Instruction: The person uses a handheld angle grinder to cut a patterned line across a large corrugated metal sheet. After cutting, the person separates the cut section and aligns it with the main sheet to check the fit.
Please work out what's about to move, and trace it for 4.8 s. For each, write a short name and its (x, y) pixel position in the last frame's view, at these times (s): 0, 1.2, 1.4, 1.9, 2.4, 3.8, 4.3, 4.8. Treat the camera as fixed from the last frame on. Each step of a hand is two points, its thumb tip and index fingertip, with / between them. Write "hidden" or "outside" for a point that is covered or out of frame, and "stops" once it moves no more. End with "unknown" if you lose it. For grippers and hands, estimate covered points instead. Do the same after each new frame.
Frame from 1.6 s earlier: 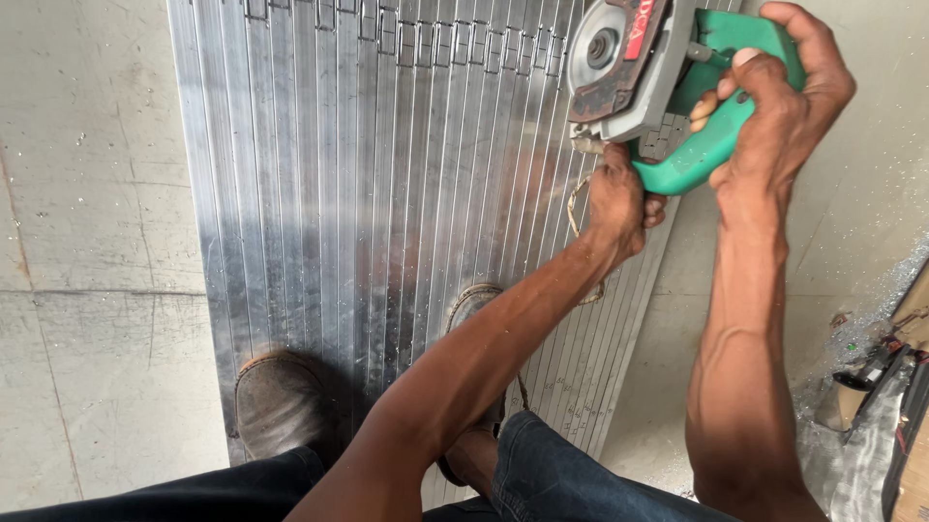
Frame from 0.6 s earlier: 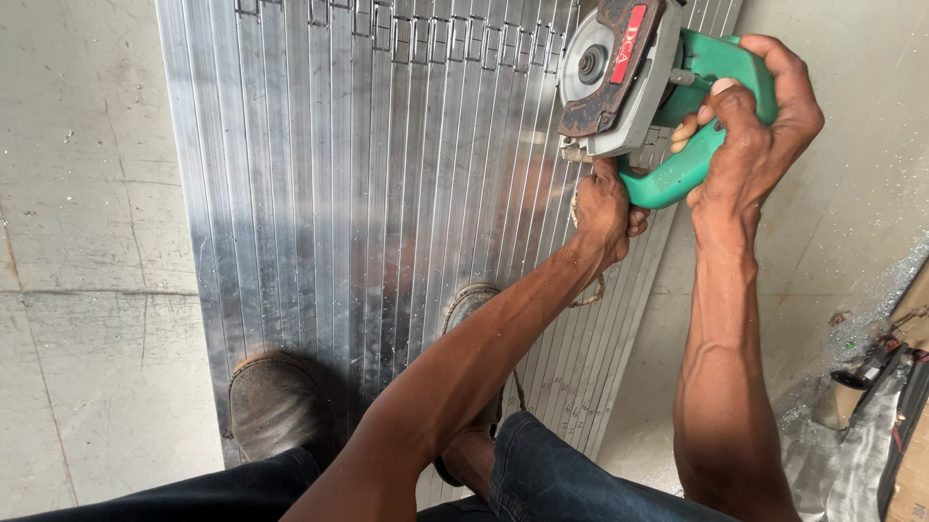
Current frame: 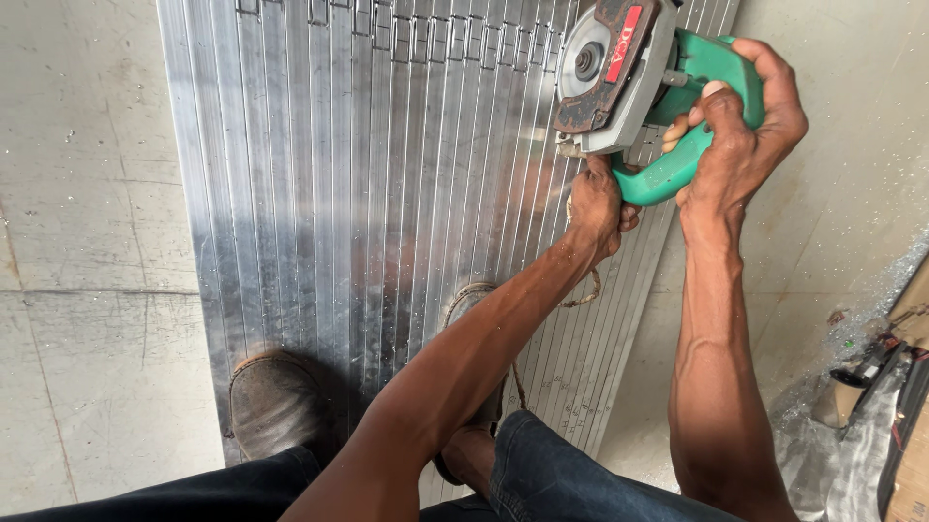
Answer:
green handheld power cutter: (655, 90) (675, 88) (674, 87) (671, 88) (669, 88) hidden hidden hidden
left hand: (591, 145)/(636, 177) (606, 143)/(650, 176) (604, 143)/(649, 181) (603, 143)/(646, 177) (599, 137)/(642, 177) (441, 283)/(398, 259) (410, 149)/(392, 50) (413, 141)/(394, 32)
right hand: (714, 92)/(729, 45) (738, 85)/(750, 42) (735, 92)/(747, 39) (730, 91)/(744, 45) (731, 94)/(739, 54) unknown

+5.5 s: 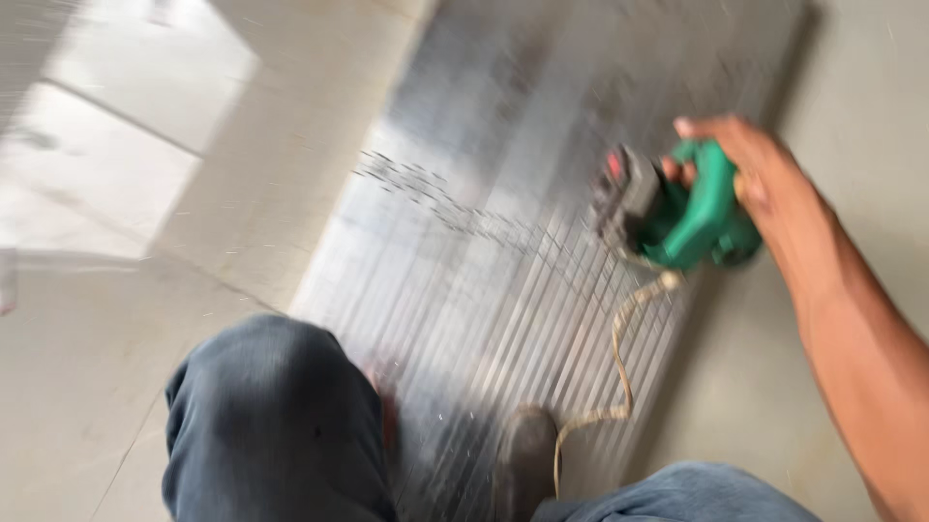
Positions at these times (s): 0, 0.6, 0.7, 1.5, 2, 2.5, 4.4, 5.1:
green handheld power cutter: (672, 207) (674, 193) (682, 208) (664, 224) (642, 241) (617, 264) (619, 290) (608, 270)
left hand: (403, 310)/(397, 278) (317, 338)/(317, 341) (308, 349)/(309, 354) (679, 348)/(700, 351) (618, 301)/(657, 308) (598, 314)/(630, 330) (595, 296)/(619, 324) (592, 297)/(610, 324)
right hand: (698, 133)/(696, 146) (684, 116)/(680, 145) (700, 127)/(698, 155) (693, 164)/(696, 180) (677, 180)/(674, 180) (647, 237)/(647, 225) unknown

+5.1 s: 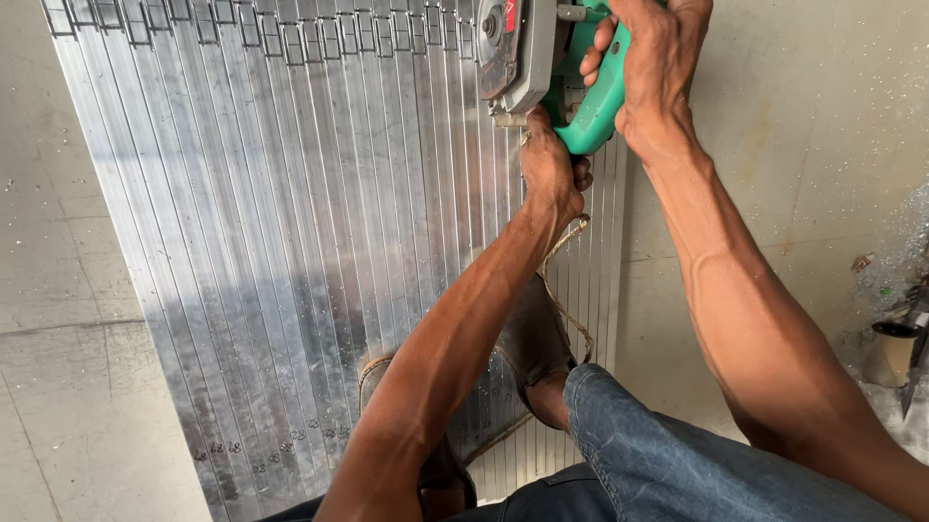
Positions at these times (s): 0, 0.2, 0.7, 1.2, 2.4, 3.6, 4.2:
green handheld power cutter: (556, 55) (555, 55) (554, 55) (553, 57) (571, 52) (579, 47) (576, 59)
left hand: (532, 107)/(565, 133) (531, 108)/(566, 129) (530, 106)/(565, 133) (528, 109)/(563, 133) (540, 109)/(578, 131) (545, 111)/(588, 127) (545, 117)/(582, 143)
right hand: outside/(611, 16) outside/(610, 15) outside/(605, 4) outside outside outside (639, 7)/outside

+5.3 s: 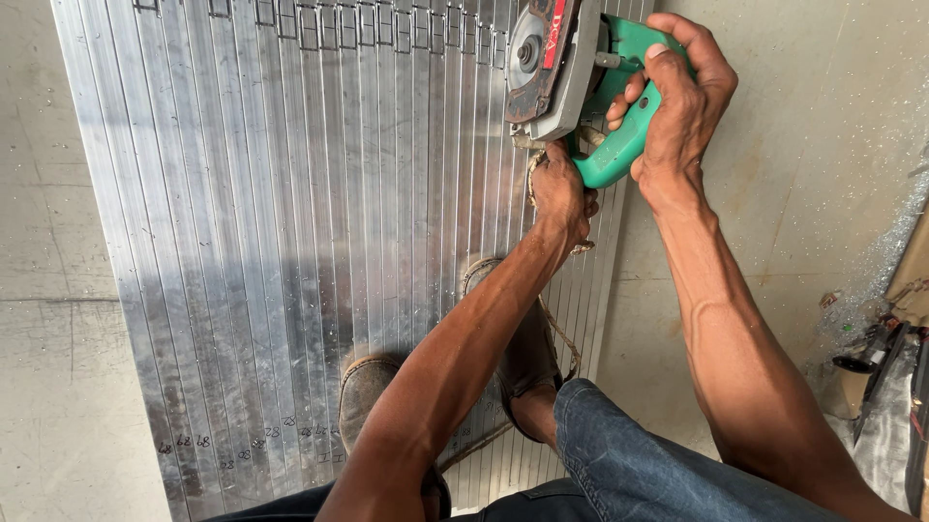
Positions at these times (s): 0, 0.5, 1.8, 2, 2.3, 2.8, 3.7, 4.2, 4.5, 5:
green handheld power cutter: (591, 84) (608, 85) (604, 88) (609, 84) (616, 87) (609, 93) (611, 92) stops
left hand: (548, 135)/(580, 163) (564, 139)/(600, 165) (557, 134)/(589, 163) (565, 138)/(602, 162) (572, 143)/(613, 164) (565, 145)/(598, 172) (568, 142)/(601, 171) stops
right hand: (655, 53)/(645, 22) (677, 44)/(663, 22) (669, 56)/(658, 30) (679, 46)/(666, 20) (687, 48)/(673, 25) (678, 61)/(664, 35) (681, 56)/(670, 29) (693, 61)/(679, 38) (690, 65)/(676, 38) (686, 64)/(673, 42)

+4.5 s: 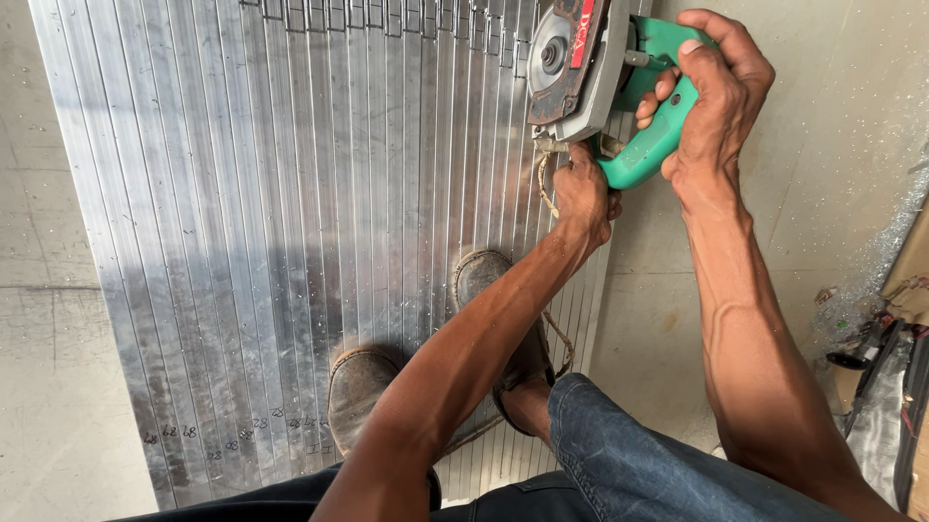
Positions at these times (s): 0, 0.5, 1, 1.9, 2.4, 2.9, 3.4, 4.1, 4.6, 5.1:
green handheld power cutter: (618, 84) (614, 85) (613, 83) (623, 84) (622, 86) (619, 86) (636, 82) (633, 87) (631, 86) (651, 80)
left hand: (572, 135)/(606, 164) (570, 133)/(604, 164) (570, 133)/(602, 163) (576, 136)/(611, 165) (571, 131)/(606, 168) (571, 132)/(604, 168) (587, 138)/(633, 160) (583, 134)/(623, 165) (581, 131)/(615, 168) (597, 138)/(641, 158)
right hand: (690, 51)/(676, 23) (686, 50)/(673, 26) (685, 52)/(674, 23) (697, 48)/(682, 23) (695, 51)/(680, 27) (690, 55)/(677, 29) (713, 44)/(697, 19) (705, 54)/(692, 28) (702, 55)/(690, 31) (729, 45)/(713, 21)

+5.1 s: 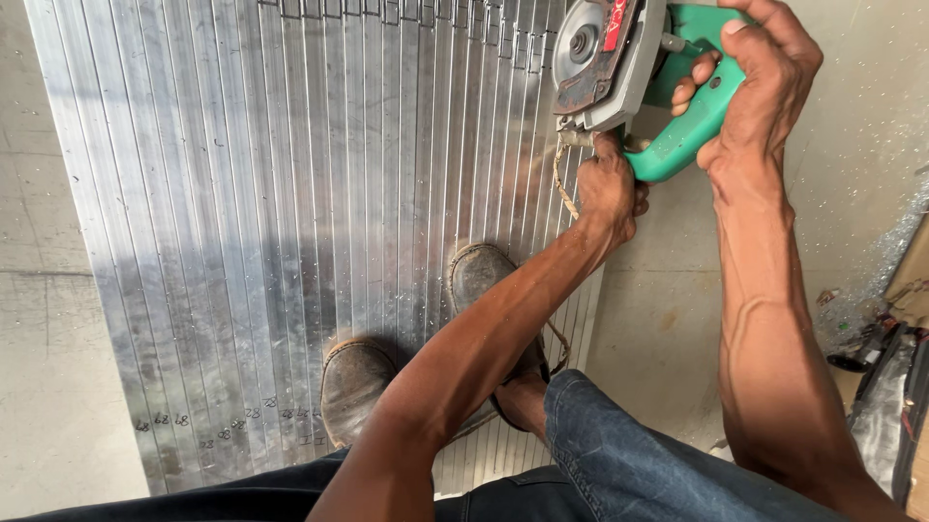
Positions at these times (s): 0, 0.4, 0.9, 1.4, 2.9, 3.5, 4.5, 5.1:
green handheld power cutter: (653, 73) (646, 72) (642, 68) (639, 73) (653, 71) (651, 74) (663, 75) (680, 62)
left hand: (598, 132)/(642, 154) (596, 128)/(636, 153) (589, 119)/(630, 151) (586, 117)/(624, 150) (598, 120)/(639, 153) (595, 118)/(638, 148) (612, 129)/(653, 154) (627, 119)/(675, 150)
right hand: (733, 37)/(717, 12) (725, 35)/(708, 7) (718, 33)/(703, 7) (712, 39)/(701, 13) (731, 32)/(716, 9) (725, 39)/(712, 14) (746, 36)/(729, 13) (765, 6)/(761, 12)

